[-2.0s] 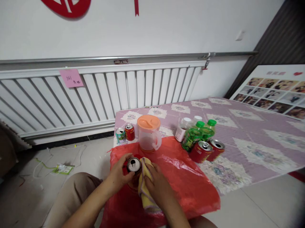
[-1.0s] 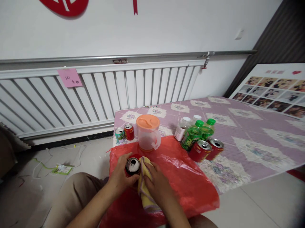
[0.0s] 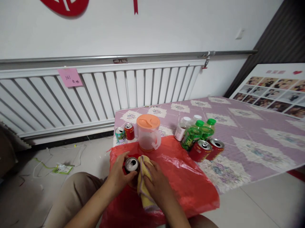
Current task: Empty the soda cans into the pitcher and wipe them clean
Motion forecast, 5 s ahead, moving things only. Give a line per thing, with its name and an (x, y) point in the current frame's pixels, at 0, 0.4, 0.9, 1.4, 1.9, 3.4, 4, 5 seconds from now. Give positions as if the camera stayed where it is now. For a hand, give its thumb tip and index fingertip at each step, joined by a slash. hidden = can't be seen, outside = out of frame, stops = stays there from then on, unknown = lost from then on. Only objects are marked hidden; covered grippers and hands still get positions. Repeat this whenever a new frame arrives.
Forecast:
red can with black rim: (132, 168) (132, 167) (132, 168) (134, 168) (133, 168) (132, 169) (131, 165) (130, 160)
yellow cloth: (144, 183) (143, 183) (144, 182) (145, 184) (145, 180) (147, 182) (151, 186) (169, 189)
left hand: (133, 171)/(129, 153) (131, 171)/(130, 152) (132, 172)/(130, 153) (132, 174)/(134, 153) (134, 174)/(131, 153) (132, 179)/(135, 156) (133, 169)/(129, 149) (133, 162)/(127, 147)
right hand: (146, 175)/(143, 161) (146, 175)/(143, 161) (146, 175)/(143, 160) (148, 175)/(144, 161) (147, 174)/(145, 159) (150, 176)/(145, 161) (152, 176)/(147, 161) (170, 179)/(165, 164)

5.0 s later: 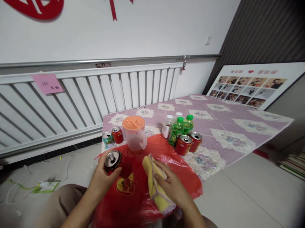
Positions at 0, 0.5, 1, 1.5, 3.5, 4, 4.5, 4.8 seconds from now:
red can with black rim: (116, 163) (124, 169) (140, 168) (163, 164) (211, 156) (208, 154) (208, 154) (207, 152)
yellow cloth: (155, 184) (157, 178) (164, 171) (164, 171) (164, 179) stops
left hand: (120, 165)/(113, 150) (128, 172)/(123, 155) (143, 174)/(137, 152) (169, 169)/(160, 149) (175, 179)/(176, 171) stops
right hand: (156, 175)/(152, 161) (155, 175)/(155, 162) (146, 184)/(150, 160) (162, 169)/(169, 155) (203, 158)/(215, 153) (201, 157)/(211, 153) (200, 157)/(213, 152) (206, 162)/(221, 160)

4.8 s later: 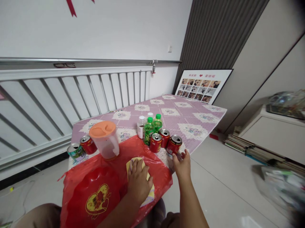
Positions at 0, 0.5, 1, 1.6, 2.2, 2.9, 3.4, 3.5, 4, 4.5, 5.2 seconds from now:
yellow cloth: (140, 180) (138, 181) (132, 179) (130, 175) (127, 177) (125, 178) (124, 178) (123, 178) (122, 177) (119, 178) (69, 192)
red soda can: (88, 145) (88, 145) (88, 145) (88, 145) (87, 144) (88, 180) (86, 183) (87, 182) (93, 180) (95, 180) (97, 180)
left hand: (149, 177)/(149, 167) (148, 177)/(149, 166) (95, 176)/(99, 166) (84, 145)/(90, 129) (82, 146)/(91, 134) (86, 186)/(87, 174) (81, 195)/(90, 162) (77, 195)/(88, 161) (90, 190)/(91, 163) (89, 190)/(93, 165) (89, 191)/(94, 166)
right hand: (173, 153)/(184, 149) (158, 164)/(160, 157) (134, 167)/(137, 158) (134, 167)/(139, 158) (133, 166)/(137, 158) (132, 167)/(137, 158) (132, 167)/(136, 159) (132, 167)/(136, 159) (132, 167)/(136, 158) (132, 166)/(136, 159) (117, 142)/(123, 140)

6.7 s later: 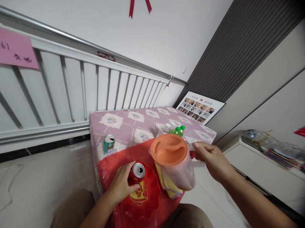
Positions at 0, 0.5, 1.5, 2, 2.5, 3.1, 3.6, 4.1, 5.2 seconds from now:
clear pitcher with orange lid: (173, 162) (172, 170) (168, 168) (167, 168) (166, 167) stops
right hand: (191, 142)/(194, 155) (182, 152)/(186, 162) (172, 153)/(176, 160) (170, 153)/(175, 161) (169, 152)/(175, 160) (168, 152)/(173, 158) (166, 152)/(171, 158) (165, 151)/(171, 158) unknown

